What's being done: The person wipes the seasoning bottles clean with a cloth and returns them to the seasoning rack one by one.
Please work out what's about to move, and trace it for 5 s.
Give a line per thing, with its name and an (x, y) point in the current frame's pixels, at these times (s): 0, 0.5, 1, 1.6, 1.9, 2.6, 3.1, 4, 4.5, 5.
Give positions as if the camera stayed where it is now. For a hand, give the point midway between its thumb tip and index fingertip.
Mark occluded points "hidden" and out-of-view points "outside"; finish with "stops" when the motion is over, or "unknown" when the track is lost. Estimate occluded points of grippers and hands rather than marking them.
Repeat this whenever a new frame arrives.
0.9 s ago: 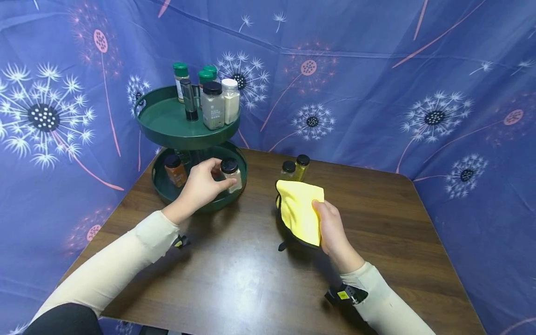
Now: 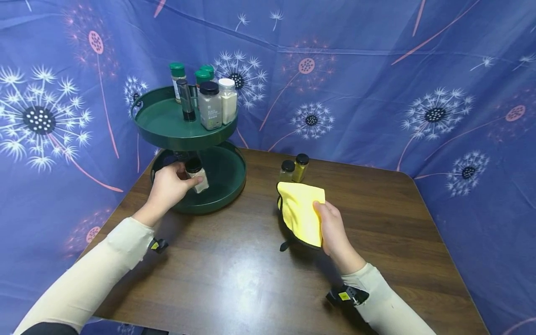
yellow cleaning cloth: (301, 212) (303, 212) (304, 212) (304, 213) (304, 214) (300, 213) (305, 208) (309, 202) (312, 202) (316, 198)
small black-capped jar of pale seasoning: (197, 175) (190, 181) (185, 182) stops
left hand: (198, 178) (190, 184) (186, 186) (185, 185) (178, 176) (247, 173) (279, 173) (290, 170) (291, 172) (285, 170)
right hand: (317, 205) (319, 204) (320, 203) (320, 204) (320, 205) (317, 204) (322, 201) (328, 195) (330, 193) (335, 192)

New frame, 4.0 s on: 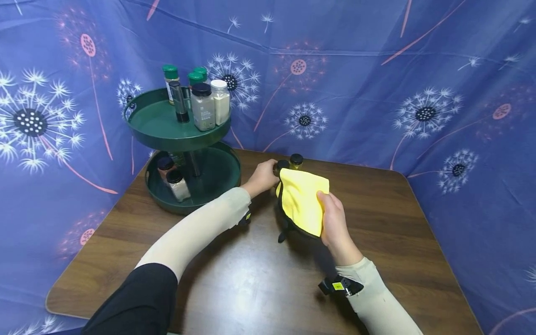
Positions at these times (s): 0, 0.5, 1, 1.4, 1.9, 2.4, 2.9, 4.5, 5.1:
yellow cleaning cloth: (302, 201) (305, 201) (309, 197) (309, 198) (307, 199) (303, 201) (294, 207) (252, 210) (251, 209)
small black-capped jar of brownish seasoning: (281, 168) (281, 169) (271, 169) (258, 179) (258, 205) (257, 218) (256, 224) hidden hidden
left hand: (284, 170) (285, 172) (279, 170) (265, 182) (265, 207) (265, 220) (263, 226) unknown
right hand: (321, 194) (322, 192) (327, 191) (327, 190) (325, 191) (320, 193) (310, 199) (260, 226) (262, 212)

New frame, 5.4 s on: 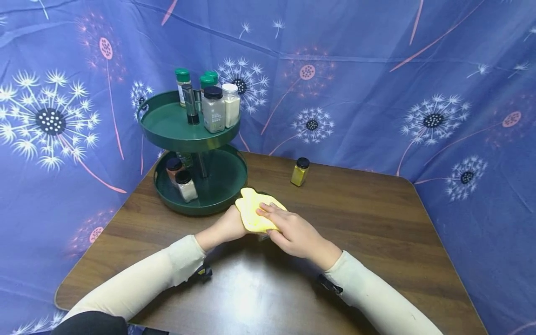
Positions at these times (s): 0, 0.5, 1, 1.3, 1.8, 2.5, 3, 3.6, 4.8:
yellow cleaning cloth: (257, 210) (269, 214) (258, 216) (272, 218) (284, 212) (284, 206) (282, 219) (283, 209) (281, 219)
right hand: (268, 222) (281, 217) (271, 226) (288, 219) (294, 206) (298, 202) (292, 215) (296, 204) (292, 214)

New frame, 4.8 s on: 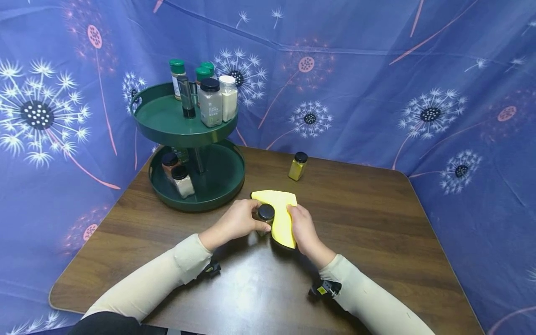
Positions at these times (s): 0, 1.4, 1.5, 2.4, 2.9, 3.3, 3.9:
right hand: (291, 209) (300, 199) (300, 198) (293, 201) (295, 200) (291, 206) (295, 203)

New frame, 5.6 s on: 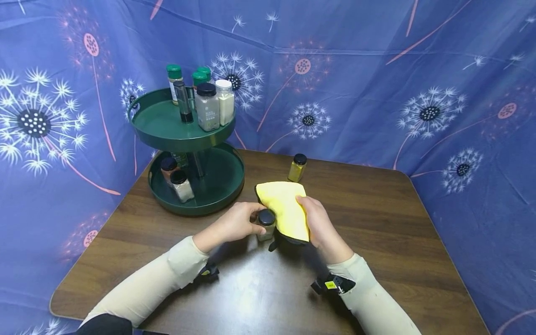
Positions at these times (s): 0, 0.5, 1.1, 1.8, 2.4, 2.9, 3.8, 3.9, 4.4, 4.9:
right hand: (297, 202) (301, 200) (296, 199) (292, 206) (290, 209) (289, 212) (293, 205) (295, 203) (303, 196) (300, 197)

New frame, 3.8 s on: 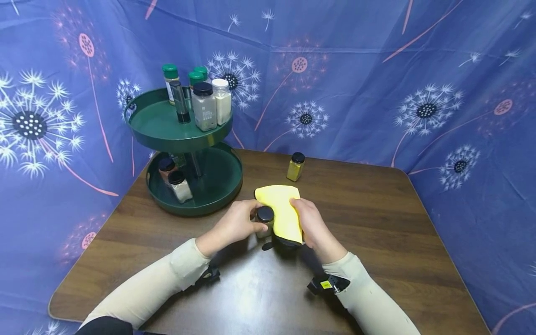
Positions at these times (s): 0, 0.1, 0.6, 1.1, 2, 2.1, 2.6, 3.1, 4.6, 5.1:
small black-capped jar of brownish seasoning: (264, 221) (264, 221) (263, 223) (264, 222) (265, 222) (265, 222) (265, 223) (265, 222) (264, 204) (260, 194)
left hand: (271, 221) (271, 222) (270, 218) (270, 222) (271, 223) (271, 223) (271, 224) (271, 223) (271, 206) (266, 195)
right hand: (291, 204) (293, 202) (301, 195) (298, 196) (290, 205) (288, 209) (293, 201) (287, 210) (291, 198) (292, 200)

